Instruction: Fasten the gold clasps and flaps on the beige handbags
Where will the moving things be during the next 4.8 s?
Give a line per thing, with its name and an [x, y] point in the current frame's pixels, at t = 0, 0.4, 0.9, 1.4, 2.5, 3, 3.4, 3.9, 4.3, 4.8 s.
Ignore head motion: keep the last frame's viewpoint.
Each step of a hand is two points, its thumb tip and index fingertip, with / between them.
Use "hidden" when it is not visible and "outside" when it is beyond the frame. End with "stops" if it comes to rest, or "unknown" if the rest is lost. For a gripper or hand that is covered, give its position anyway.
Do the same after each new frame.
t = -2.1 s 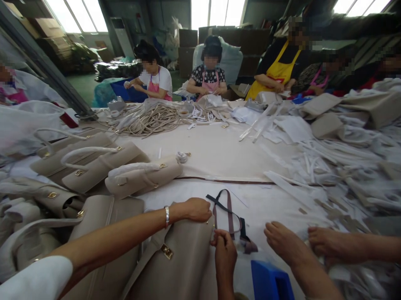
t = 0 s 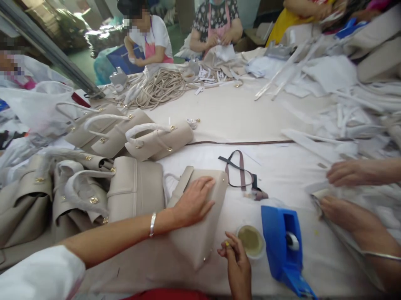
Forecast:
beige handbag with gold clasp: [197, 215] [198, 208] [198, 207] [199, 208] [194, 207] [194, 207] [194, 207] [194, 207] [198, 202] [196, 194]
small yellow cleaning pad: [227, 244] [211, 255] hidden hidden outside [206, 288] [214, 275] [221, 263] [211, 258] [201, 245]
left hand: [214, 204]/[217, 184] [190, 276]/[197, 238] [186, 270]/[194, 237] [185, 259]/[194, 232] outside outside outside [195, 287]/[183, 255] [204, 261]/[196, 254] [190, 240]/[191, 252]
right hand: [229, 244]/[227, 236] [214, 259]/[211, 253] [213, 251]/[211, 256] [212, 248]/[213, 253] outside unknown

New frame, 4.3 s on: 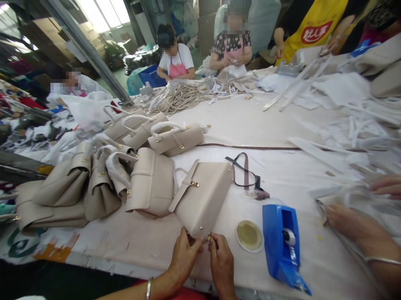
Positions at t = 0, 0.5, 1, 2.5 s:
beige handbag with gold clasp: [202, 196] [201, 185] [201, 177] [200, 179]
small yellow cleaning pad: [209, 238] [201, 218] [198, 203] [188, 203]
left hand: [203, 237]/[196, 233] [193, 208]/[193, 218] [182, 185]/[183, 194] [176, 190]/[180, 196]
right hand: [213, 241]/[209, 238] [204, 222]/[201, 221] [201, 202]/[202, 198] [192, 201]/[192, 205]

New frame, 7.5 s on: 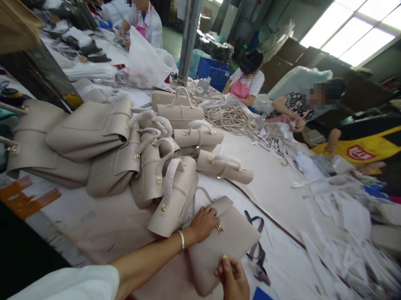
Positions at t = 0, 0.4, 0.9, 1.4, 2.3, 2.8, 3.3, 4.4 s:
beige handbag with gold clasp: [221, 243] [222, 233] [221, 232] [220, 230] [221, 246] [220, 270] [212, 282] [212, 239]
small yellow cleaning pad: [224, 258] hidden hidden hidden [243, 242] hidden hidden [216, 264]
left hand: [217, 222]/[218, 223] [218, 219]/[221, 218] [219, 219]/[219, 218] [217, 218]/[218, 217] [226, 230]/[227, 230] [225, 252]/[225, 252] [216, 262]/[216, 259] [205, 255]/[207, 254]
right hand: [227, 258]/[224, 261] [225, 225]/[225, 225] [221, 224]/[221, 225] [228, 230]/[223, 224] [237, 239]/[236, 238] [237, 262]/[235, 259] [231, 272]/[223, 270] [211, 258]/[212, 253]

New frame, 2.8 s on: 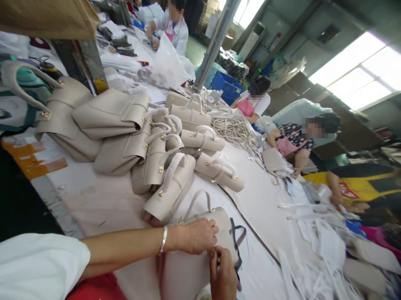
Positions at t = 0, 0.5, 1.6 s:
beige handbag with gold clasp: [199, 258] [190, 268] [197, 232]
left hand: [207, 245]/[207, 245] [197, 252]/[198, 249] [188, 244]/[190, 244]
right hand: [215, 254]/[214, 253] [209, 262]/[202, 260] [193, 246]/[195, 243]

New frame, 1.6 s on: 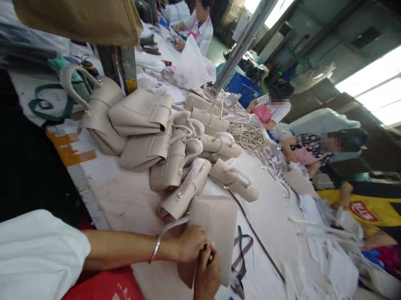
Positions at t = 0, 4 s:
beige handbag with gold clasp: [210, 238] [208, 264]
small yellow cleaning pad: [211, 257] outside
left hand: [201, 248]/[202, 248] [218, 233]/[221, 236]
right hand: [207, 251]/[209, 248] outside

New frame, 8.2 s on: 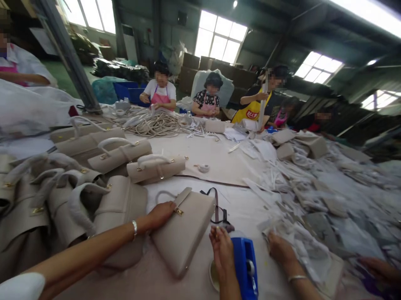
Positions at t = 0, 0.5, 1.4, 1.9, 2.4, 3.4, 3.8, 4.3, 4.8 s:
beige handbag with gold clasp: [185, 229] [188, 221] [186, 226] [187, 226] [182, 225] [184, 227] [180, 242] [183, 254] [181, 256]
small yellow cleaning pad: hidden hidden [203, 226] [195, 214] [200, 215] [198, 220] [203, 234] [209, 238] [206, 238]
left hand: [175, 209]/[177, 209] [175, 208]/[177, 208] [174, 209]/[176, 207] [178, 211]/[179, 209] [185, 216]/[187, 216] [157, 215]/[164, 207] [155, 218]/[164, 209] [166, 252]/[170, 249] [159, 255]/[162, 252]

